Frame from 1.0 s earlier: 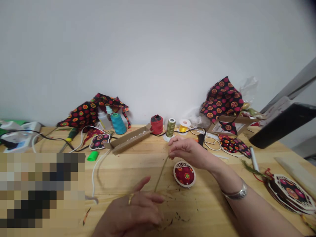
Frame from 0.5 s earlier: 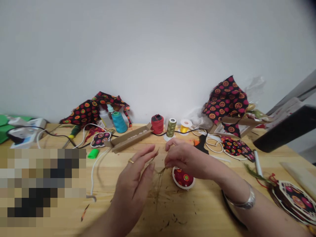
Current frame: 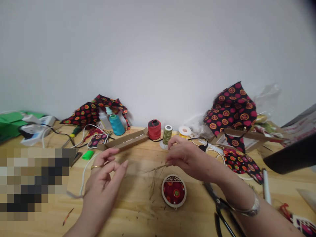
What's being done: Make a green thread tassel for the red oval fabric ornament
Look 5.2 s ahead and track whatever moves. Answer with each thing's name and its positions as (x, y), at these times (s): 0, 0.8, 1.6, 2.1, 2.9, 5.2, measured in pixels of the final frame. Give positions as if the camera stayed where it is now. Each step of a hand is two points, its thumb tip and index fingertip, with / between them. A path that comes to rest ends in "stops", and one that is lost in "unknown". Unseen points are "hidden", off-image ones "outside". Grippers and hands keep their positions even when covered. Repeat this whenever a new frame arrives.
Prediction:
green thread bundle: (155, 173) (154, 165) (147, 174) (123, 193) (119, 180) (132, 210)
black scissors: (221, 207) (221, 207) (221, 207) (221, 207) (221, 207) outside
left hand: (128, 162)/(124, 179) (128, 180)/(126, 179) (147, 175)/(148, 185) (135, 166)/(138, 171) (126, 168)/(131, 171) (134, 211)/(139, 207)
right hand: (169, 161)/(168, 170) (163, 152)/(161, 159) (152, 167)/(151, 172) (157, 136)/(156, 138) (167, 113)/(166, 115) outside

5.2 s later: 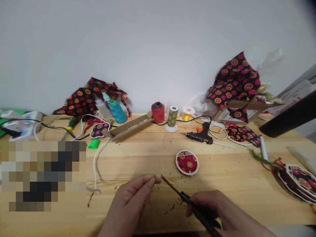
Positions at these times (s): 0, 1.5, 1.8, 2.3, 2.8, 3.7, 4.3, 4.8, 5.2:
green thread bundle: (155, 180) (153, 175) (157, 179) (158, 185) (160, 183) (154, 183) (158, 184) (153, 188) (156, 187)
black scissors: (192, 206) (237, 183) (242, 186) stops
left hand: (159, 180)/(161, 178) (152, 173)/(156, 178) (157, 178)/(163, 184) (158, 184)/(165, 190) (161, 184)/(165, 190) (154, 178)/(157, 174) (157, 182)/(162, 173) (151, 177)/(154, 163) (157, 181)/(156, 164)
right hand: (194, 235)/(188, 224) (242, 190)/(239, 183) (185, 188)/(180, 168) (159, 184)/(160, 189) (164, 179)/(164, 190) (154, 192)/(148, 189) (162, 180)/(159, 187) (152, 197)/(147, 196) (154, 189)/(153, 190)

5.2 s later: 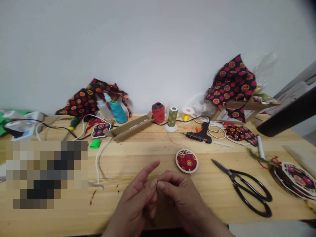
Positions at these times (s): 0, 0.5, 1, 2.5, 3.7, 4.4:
green thread bundle: (157, 184) (162, 183) (164, 187) (158, 170) (153, 165) (153, 163)
left hand: (158, 177)/(157, 162) (164, 184)/(168, 184) (165, 187)/(168, 202) (160, 172)/(163, 180) (157, 163)/(159, 167) (157, 162)/(159, 160)
right hand: (156, 185)/(155, 187) (163, 180)/(166, 190) (166, 185)/(166, 192) (180, 159)/(179, 167) (168, 173)/(169, 178) (165, 175)/(164, 179)

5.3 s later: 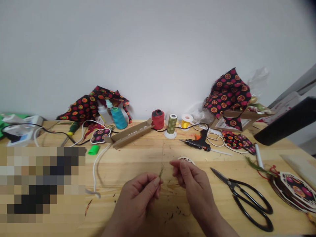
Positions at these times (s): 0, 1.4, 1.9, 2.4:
green thread bundle: (160, 176) (163, 179) (154, 169) (151, 159)
left hand: (162, 177)/(161, 190) (165, 180)/(170, 190) (157, 163)/(161, 162) (152, 159)/(153, 151)
right hand: (179, 161)/(170, 163) (162, 177)/(165, 186) (159, 162)/(152, 153) (154, 167)/(152, 180)

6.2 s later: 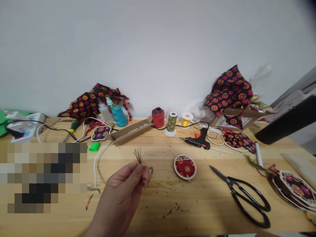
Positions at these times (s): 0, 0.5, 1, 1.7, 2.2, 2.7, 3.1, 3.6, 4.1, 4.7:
green thread bundle: (144, 166) (145, 166) (140, 161) (145, 164) (146, 168) (153, 168) (159, 169) (167, 190) (158, 181) (159, 178)
left hand: (146, 164)/(146, 170) (148, 166)/(148, 173) (145, 164)/(148, 159) (147, 163)/(145, 151) (144, 161)/(144, 160) (141, 164)/(138, 166) (143, 170)/(144, 168) (141, 170)/(145, 168) (159, 182)/(168, 187) (159, 183)/(160, 199)

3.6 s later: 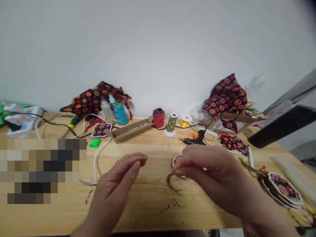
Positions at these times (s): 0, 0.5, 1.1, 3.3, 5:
green thread bundle: (170, 180) (160, 175) (160, 174) (142, 169) (142, 167)
black scissors: (232, 185) (232, 185) (232, 185) (171, 198) hidden
left hand: (145, 164)/(148, 163) (161, 176)/(168, 181) (160, 178)/(160, 193) (144, 168)/(148, 173) (142, 167)/(147, 169)
right hand: (178, 165)/(175, 176) (167, 172)/(166, 184) (169, 166)/(167, 172) (168, 212)/(176, 224) unknown

